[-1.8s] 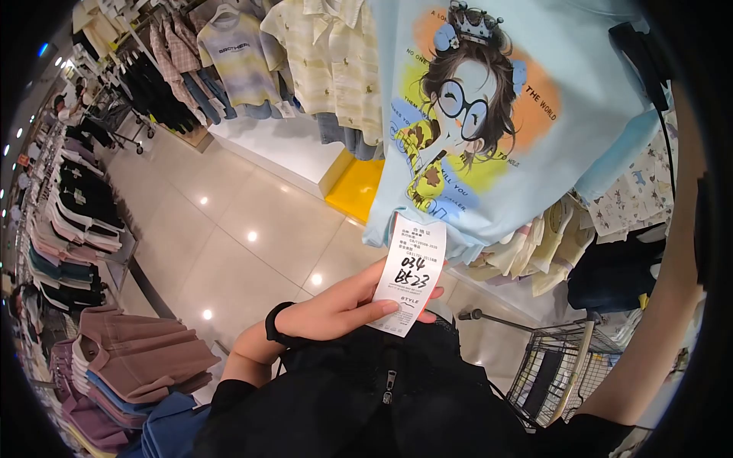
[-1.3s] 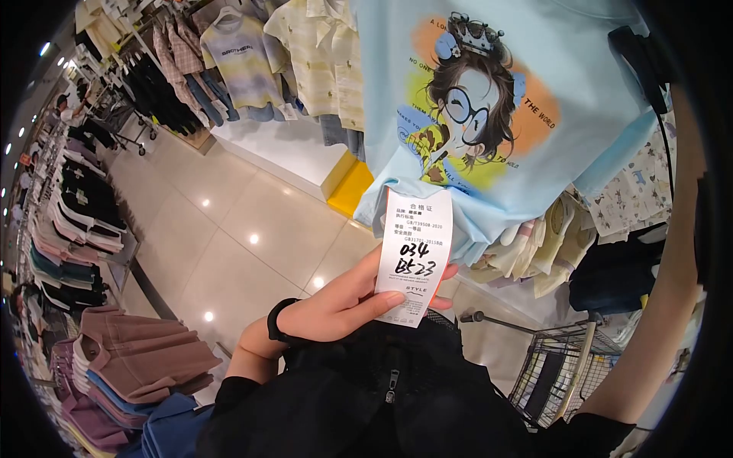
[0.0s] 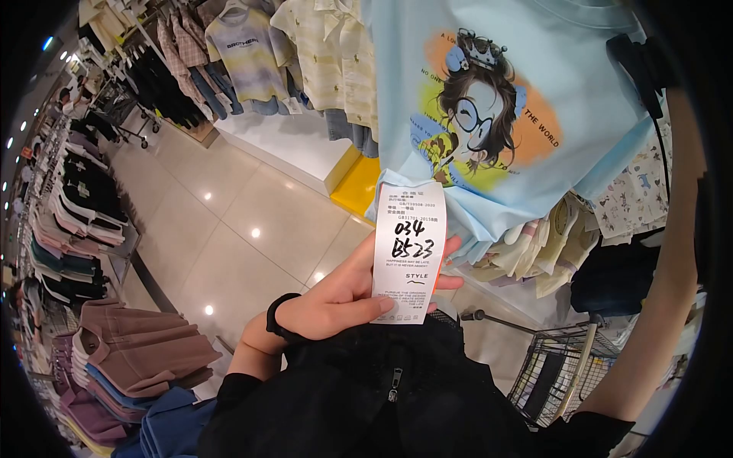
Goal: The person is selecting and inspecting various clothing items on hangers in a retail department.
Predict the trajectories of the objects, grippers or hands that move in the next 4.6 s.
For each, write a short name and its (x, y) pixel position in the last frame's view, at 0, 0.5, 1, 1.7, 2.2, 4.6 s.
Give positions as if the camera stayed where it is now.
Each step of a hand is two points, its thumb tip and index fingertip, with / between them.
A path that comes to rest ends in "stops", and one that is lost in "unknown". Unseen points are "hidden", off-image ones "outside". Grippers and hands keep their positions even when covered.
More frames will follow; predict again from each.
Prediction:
left hand: (390, 305)/(419, 207) (387, 315)/(421, 216) (387, 317)/(428, 223) (387, 312)/(426, 219) (388, 313)/(430, 226) unknown

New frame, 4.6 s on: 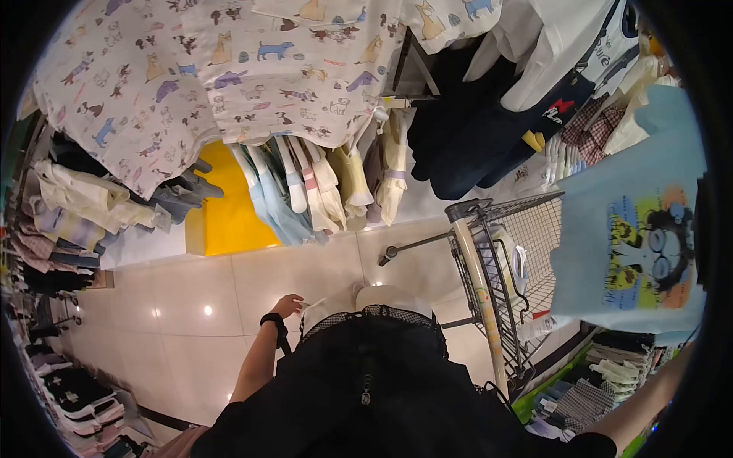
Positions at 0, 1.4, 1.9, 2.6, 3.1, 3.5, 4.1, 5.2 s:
metal shopping cart: (518, 275) (518, 275) (500, 256) (494, 273) (510, 274) (523, 273) (550, 257) (511, 277)

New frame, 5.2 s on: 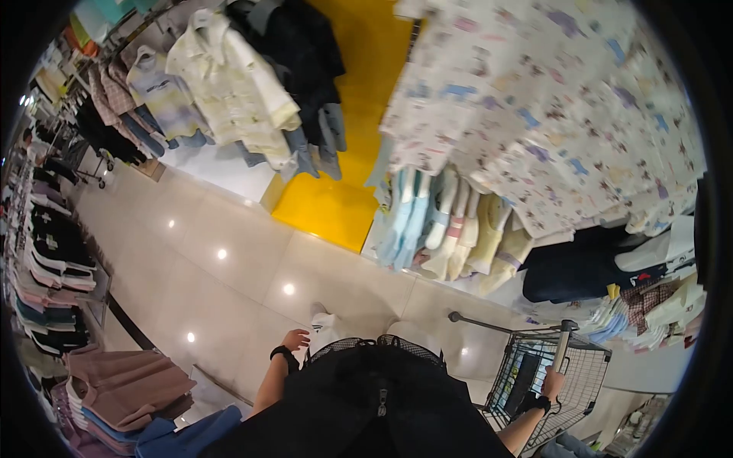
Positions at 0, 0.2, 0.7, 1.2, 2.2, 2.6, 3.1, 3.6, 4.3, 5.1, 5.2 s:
metal shopping cart: (550, 380) (534, 382) (494, 379) (461, 352) (373, 310) (291, 268) (208, 222) (188, 219) (152, 212) (121, 181) (123, 176)
left hand: (304, 335)/(309, 329) (278, 334)/(282, 329) (253, 333)/(259, 329) (216, 271)/(222, 270) (191, 207)/(197, 208) (170, 220)/(174, 222) (169, 210)/(174, 211) (154, 201)/(160, 202) (133, 201)/(138, 202) (85, 101)/(86, 94) (88, 96)/(87, 86)
right hand: (548, 365)/(546, 375) (536, 360)/(534, 370) (500, 343)/(501, 352) (466, 317)/(464, 333) (340, 293)/(350, 331) (272, 238)/(279, 280) (212, 189)/(206, 217) (176, 200)/(182, 225) (139, 199)/(143, 223) (122, 168)/(119, 182) (123, 167)/(120, 180)

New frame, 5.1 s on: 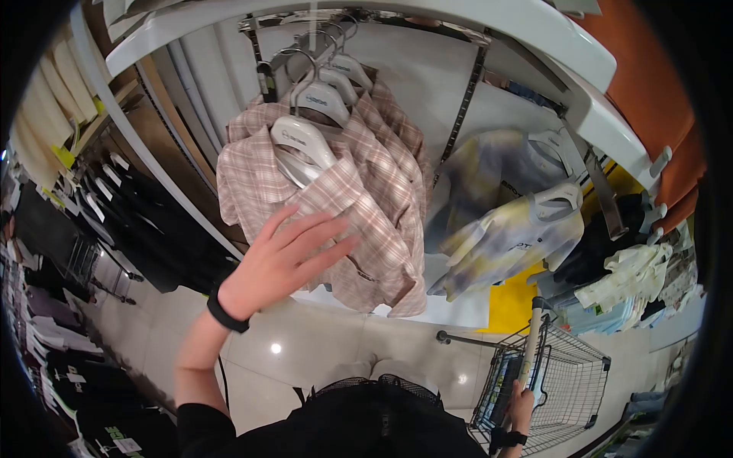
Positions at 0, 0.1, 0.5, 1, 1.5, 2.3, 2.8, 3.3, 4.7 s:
metal shopping cart: (544, 389) (543, 384) (544, 378) (529, 395) stops
pink plaid shirt outfit on hanger: (321, 229) (321, 229) (325, 227) (330, 233) (313, 239) (404, 253) (480, 257) (490, 287) (476, 333)
left hand: (320, 259)/(345, 234) (345, 240)/(371, 206) (374, 215)/(375, 180) (268, 157)/(251, 140) (272, 187)/(241, 177) (313, 273)/(339, 248) (359, 306)/(377, 289) (327, 318)/(333, 316) (395, 375)/(392, 357)
right hand: (520, 378)/(515, 395) (514, 377)/(511, 393) (512, 372)/(521, 379) (392, 215)/(401, 178) (389, 217)/(397, 191) (547, 236)/(566, 188) (659, 252)/(676, 214) (659, 273)/(673, 244) unknown

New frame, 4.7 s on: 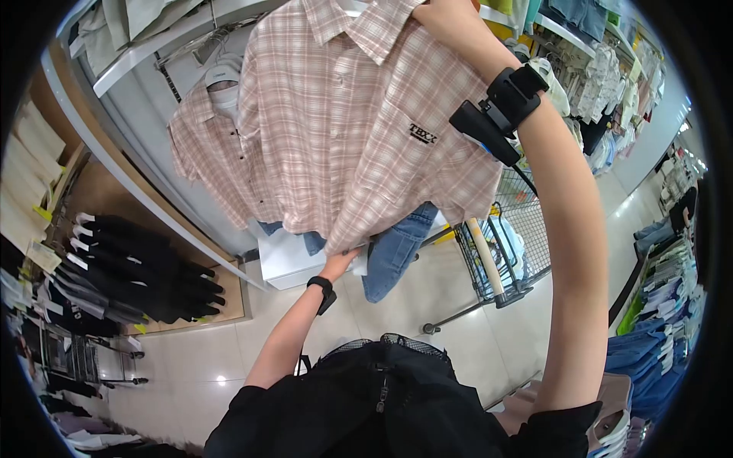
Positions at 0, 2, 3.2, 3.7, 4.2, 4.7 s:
light blue cartoon T-shirt on hanger: (504, 246) (504, 246) (504, 246) (495, 235) (493, 243) (507, 222)
pink plaid shirt outfit on hanger: (355, 126) (253, 161) stops
left hand: (360, 247)/(352, 240) (282, 300)/(288, 295) (342, 279)/(344, 284) (351, 257)/(350, 264) (344, 270)/(343, 279) (426, 183)/(415, 167)
right hand: (416, 3)/outside (386, 129)/(398, 108) (558, 193)/(555, 193) (512, 249)/(516, 240) (520, 249)/(527, 255) (547, 222)/(553, 225)

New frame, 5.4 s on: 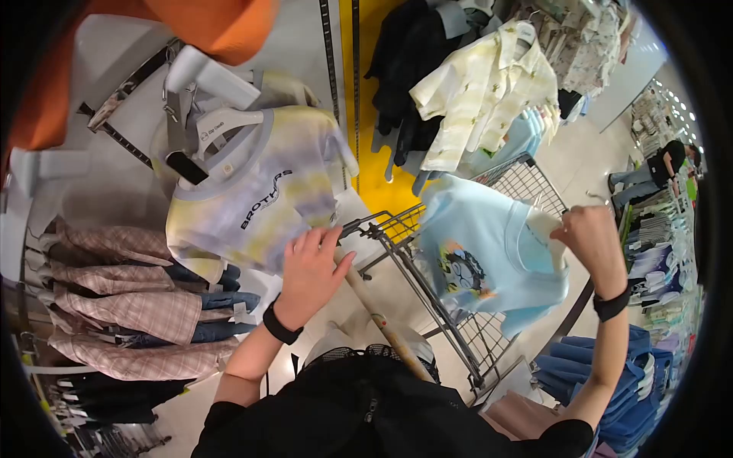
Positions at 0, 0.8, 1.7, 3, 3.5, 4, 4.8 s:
light blue cartoon T-shirt on hanger: (487, 258) outside (462, 275) (345, 397) (280, 428) (256, 378) (215, 423)
left hand: (351, 257)/(341, 224) (389, 303)/(379, 220) (428, 166)/(415, 129) (218, 359)/(207, 340) (161, 354)/(146, 336) unknown
right hand: (559, 234)/(571, 229) (538, 409)/(652, 385) unknown

